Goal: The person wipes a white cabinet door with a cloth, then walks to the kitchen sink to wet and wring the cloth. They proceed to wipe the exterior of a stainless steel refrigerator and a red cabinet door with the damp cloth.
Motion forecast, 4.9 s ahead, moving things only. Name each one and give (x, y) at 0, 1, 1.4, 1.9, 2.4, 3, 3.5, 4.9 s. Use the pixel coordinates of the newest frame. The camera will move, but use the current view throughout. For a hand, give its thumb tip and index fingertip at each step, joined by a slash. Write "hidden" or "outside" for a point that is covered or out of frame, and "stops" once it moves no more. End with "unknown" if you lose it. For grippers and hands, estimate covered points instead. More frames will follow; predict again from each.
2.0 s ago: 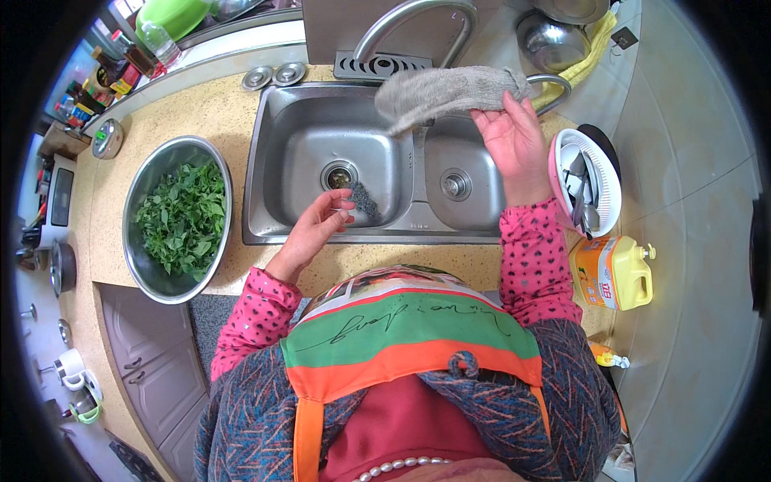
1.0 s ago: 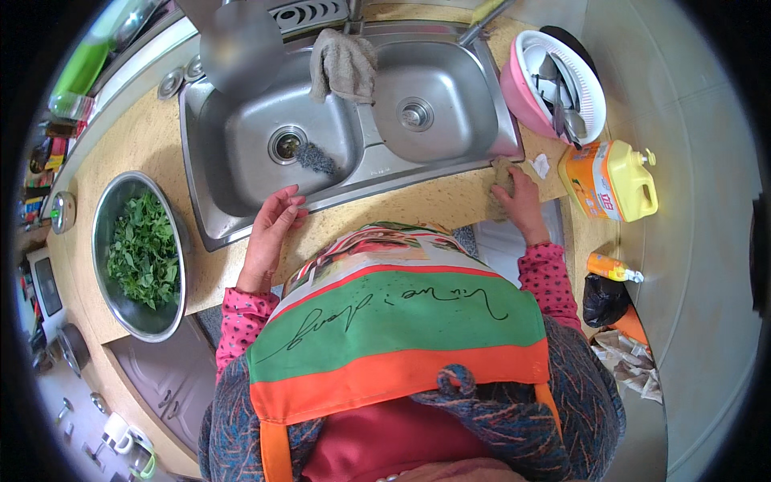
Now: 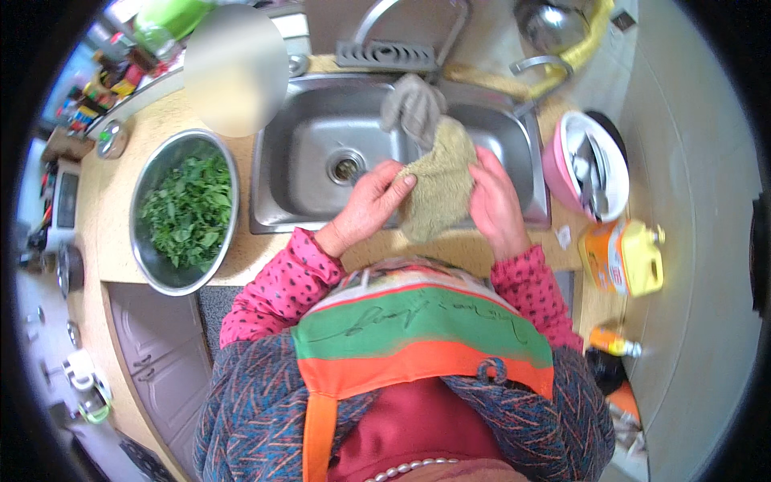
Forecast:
olive green cloth: (438, 181) (407, 215) (384, 215) (380, 224) (387, 241) (351, 358) (306, 420) (309, 431)
left hand: (411, 183)/(414, 188) (358, 201)/(352, 184) (349, 201)/(340, 184) (320, 216)/(330, 199) (316, 264)/(315, 251) (308, 404)/(305, 394) (313, 420)/(303, 420) (343, 404)/(323, 400)
right hand: (472, 165)/(462, 146) (467, 225)/(472, 203) (471, 233)/(458, 213) (455, 226)/(452, 211) (476, 208)/(473, 193) (360, 258)/(355, 245) (314, 418)/(295, 413) (303, 462)/(299, 465)

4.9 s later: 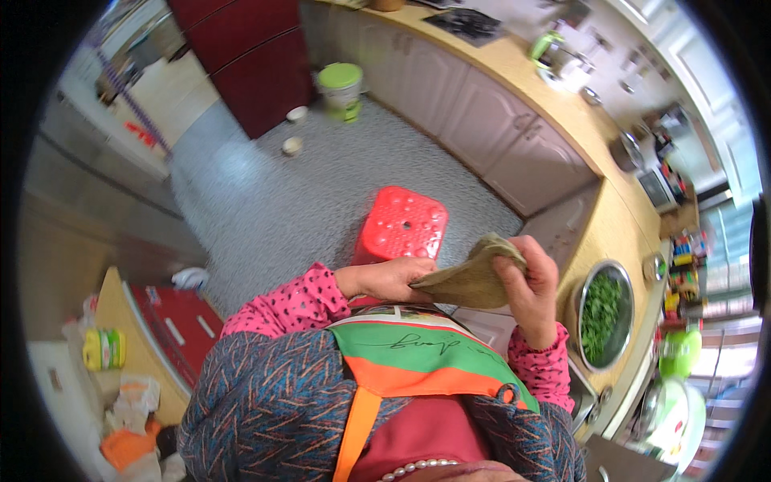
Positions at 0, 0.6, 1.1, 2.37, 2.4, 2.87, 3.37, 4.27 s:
olive green cloth: (473, 276) (298, 214) (242, 191) (77, 95) (74, 99) hidden hidden hidden
left hand: (429, 304)/(446, 291) (296, 232)/(318, 214) (233, 193)/(241, 185) unknown
right hand: (497, 263)/(497, 255) (302, 234)/(299, 177) (251, 196)/(250, 188) (84, 105)/(77, 102) (80, 109)/(73, 106) unknown

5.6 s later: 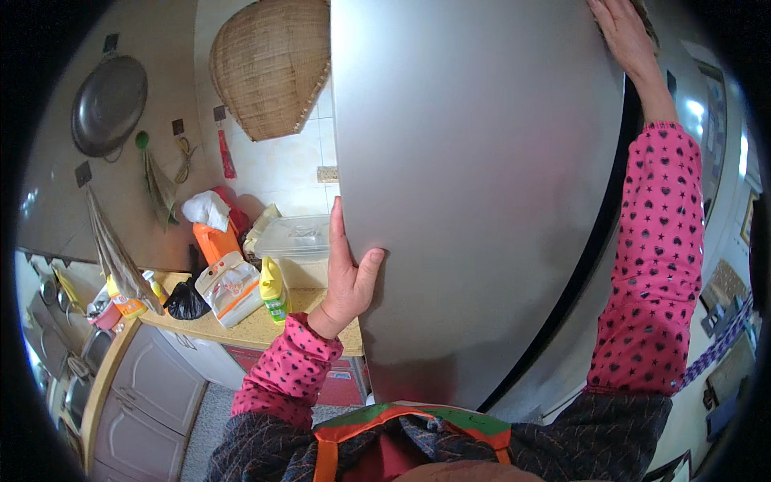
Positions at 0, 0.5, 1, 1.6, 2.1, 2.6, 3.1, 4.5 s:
olive green cloth: (643, 22) (574, 233) (584, 226) (582, 213) (532, 342) (528, 338) (495, 299) (475, 342)
left hand: (381, 249)/(340, 200) (372, 248)/(323, 201) (368, 244)/(319, 199) (365, 246)/(317, 199) (366, 241)/(316, 195) (367, 240)/(321, 192) (364, 240)/(319, 197) (446, 317)/(474, 298)
right hand: (597, 6)/outside (549, 257)/(556, 242) (559, 248)/(575, 229) (587, 206)/(592, 191) (510, 350)/(525, 339) (522, 337)/(530, 334) (475, 322)/(478, 302) (466, 357)/(464, 346)

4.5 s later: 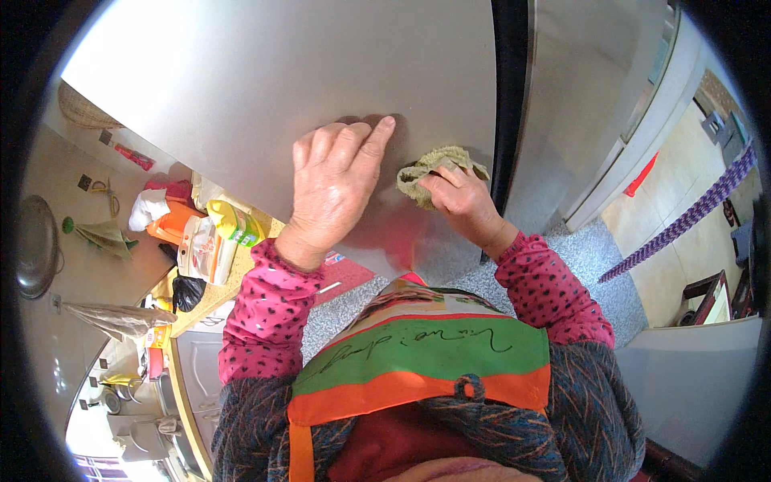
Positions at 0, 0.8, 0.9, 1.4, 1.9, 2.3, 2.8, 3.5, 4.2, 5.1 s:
olive green cloth: (438, 171) (437, 175) (438, 174) (433, 162) (282, 68) (403, 222) (469, 107) (486, 211) (428, 229) (538, 134)
left hand: (369, 161)/(391, 122) (378, 155)/(408, 119) (378, 155)/(408, 120) (275, 145)/(234, 120) (202, 157)/(195, 143) (193, 166)/(190, 147) (188, 179)/(189, 164) (179, 178)/(178, 156) (187, 179)/(178, 153) (182, 185)/(173, 173)
right hand: (437, 194)/(426, 181) (435, 196)/(423, 185) (435, 196)/(424, 185) (437, 176)/(423, 160) (301, 122)/(278, 107) (402, 255)/(382, 243) (472, 129)/(464, 106) (490, 210)/(504, 198) (427, 240)/(438, 222) (527, 145)/(530, 124)

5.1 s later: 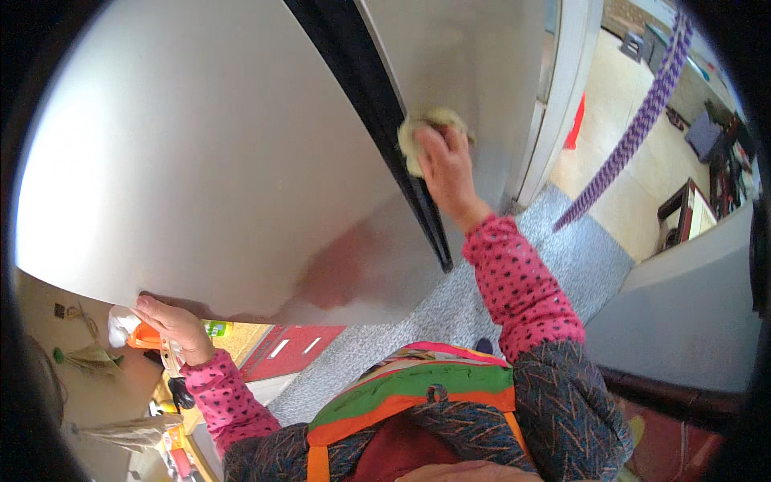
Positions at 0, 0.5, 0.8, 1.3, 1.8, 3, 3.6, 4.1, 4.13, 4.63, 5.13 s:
olive green cloth: (431, 136) (390, 26) outside hidden outside outside outside outside outside (438, 82) (352, 10)
left hand: (136, 297)/(128, 286) (148, 303)/(139, 286) (159, 303)/(152, 293) (161, 309)/(153, 300) (207, 212)/(147, 201) (302, 124)/(293, 81) (297, 120)/(286, 82) unknown
right hand: (425, 150)/(419, 130) (387, 56)/(359, 30) outside unknown

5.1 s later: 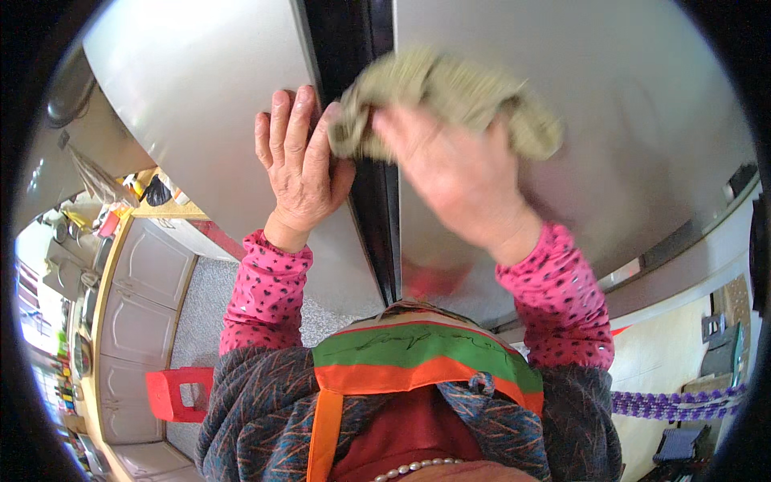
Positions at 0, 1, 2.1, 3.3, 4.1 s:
olive green cloth: (440, 102) hidden (409, 263) (400, 282) (354, 271)
left hand: (342, 145)/(335, 103) (330, 264)/(329, 237) (305, 334)/(306, 308) (312, 352)/(317, 330) (311, 360)/(316, 340)

